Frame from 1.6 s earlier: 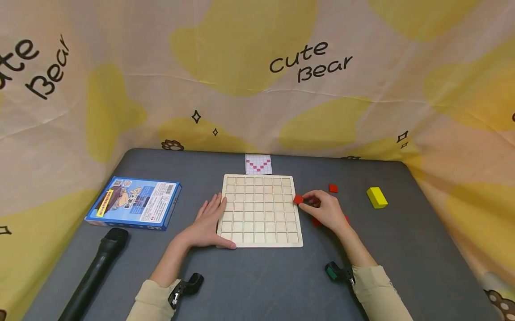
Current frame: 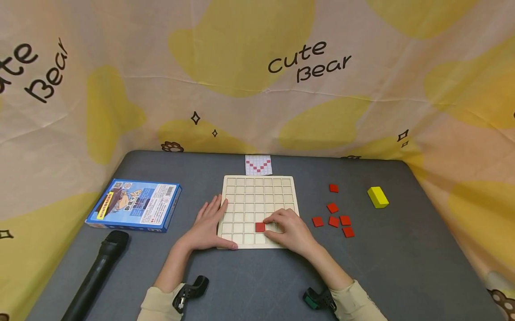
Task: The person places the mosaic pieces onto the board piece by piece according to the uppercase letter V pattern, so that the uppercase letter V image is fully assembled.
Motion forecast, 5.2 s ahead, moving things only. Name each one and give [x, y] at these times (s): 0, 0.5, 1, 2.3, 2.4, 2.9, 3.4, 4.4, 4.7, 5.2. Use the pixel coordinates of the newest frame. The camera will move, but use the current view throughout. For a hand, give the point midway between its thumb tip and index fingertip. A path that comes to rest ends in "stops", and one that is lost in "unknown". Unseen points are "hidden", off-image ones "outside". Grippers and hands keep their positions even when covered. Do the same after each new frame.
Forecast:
red square mosaic tile: [318, 221] [318, 221] [318, 221] [289, 216] [284, 216] [261, 219] [250, 216] stops
right hand: [262, 228] [283, 222] [313, 221] [289, 218] [283, 218] [260, 220] [249, 218] [279, 210] [301, 208] [329, 207]

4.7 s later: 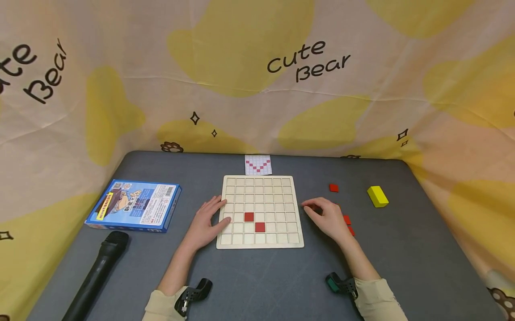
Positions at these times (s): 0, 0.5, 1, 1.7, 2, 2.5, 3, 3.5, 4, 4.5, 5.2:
red square mosaic tile: [332, 207] [332, 207] [332, 207] [318, 204] [304, 205] [281, 206] [256, 206] [240, 207] stops
right hand: [301, 208] [329, 206] [332, 208] [320, 208] [305, 209] [282, 209] [256, 208] [241, 208] [240, 207] [270, 198] [325, 186]

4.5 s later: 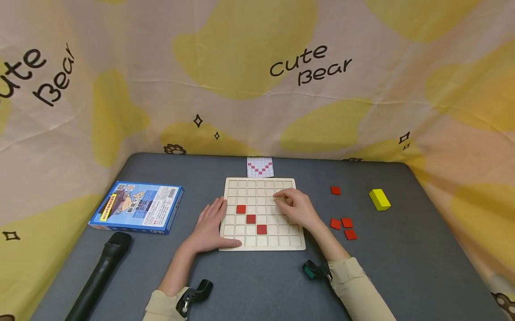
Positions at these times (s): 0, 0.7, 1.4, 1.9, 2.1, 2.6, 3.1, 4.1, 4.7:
red square mosaic tile: [336, 191] [335, 190] [335, 190] [332, 192] [325, 192] [294, 196] [266, 199] [232, 200] [232, 200]
right hand: [272, 200] [327, 189] [336, 192] [331, 194] [324, 194] [293, 197] [264, 201] [230, 201] [233, 199]

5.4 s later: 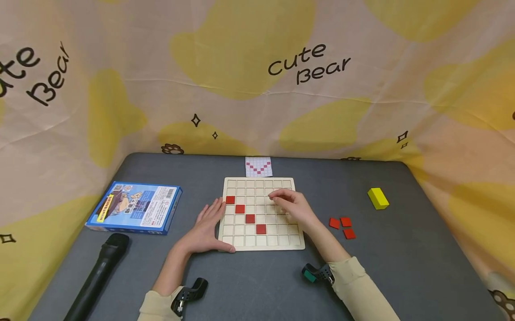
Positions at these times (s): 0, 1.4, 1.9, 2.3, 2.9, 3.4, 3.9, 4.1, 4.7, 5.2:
red square mosaic tile: [335, 223] [334, 222] [329, 219] [316, 218] [291, 215] [274, 218] stops
right hand: [268, 198] [331, 223] [326, 221] [313, 218] [286, 217] [271, 219] [267, 219] [273, 218] [308, 216] [336, 219]

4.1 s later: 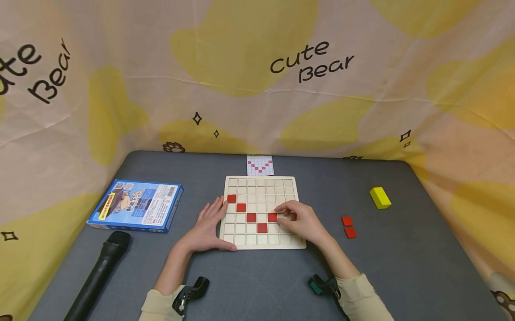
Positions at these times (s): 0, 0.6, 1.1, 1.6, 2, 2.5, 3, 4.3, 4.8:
red square mosaic tile: [348, 221] [348, 221] [348, 221] [340, 220] [339, 220] [327, 216] [302, 211] [282, 207] [282, 208]
right hand: [274, 217] [309, 215] [338, 218] [334, 220] [335, 221] [326, 215] [299, 211] [280, 208] [302, 211]

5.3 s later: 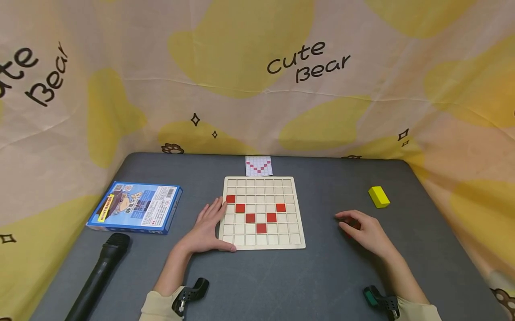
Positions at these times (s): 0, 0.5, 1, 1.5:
red square mosaic tile: [350, 231] [349, 231] [341, 224] [323, 216]
right hand: [336, 222] [346, 232] [338, 224] [320, 216]

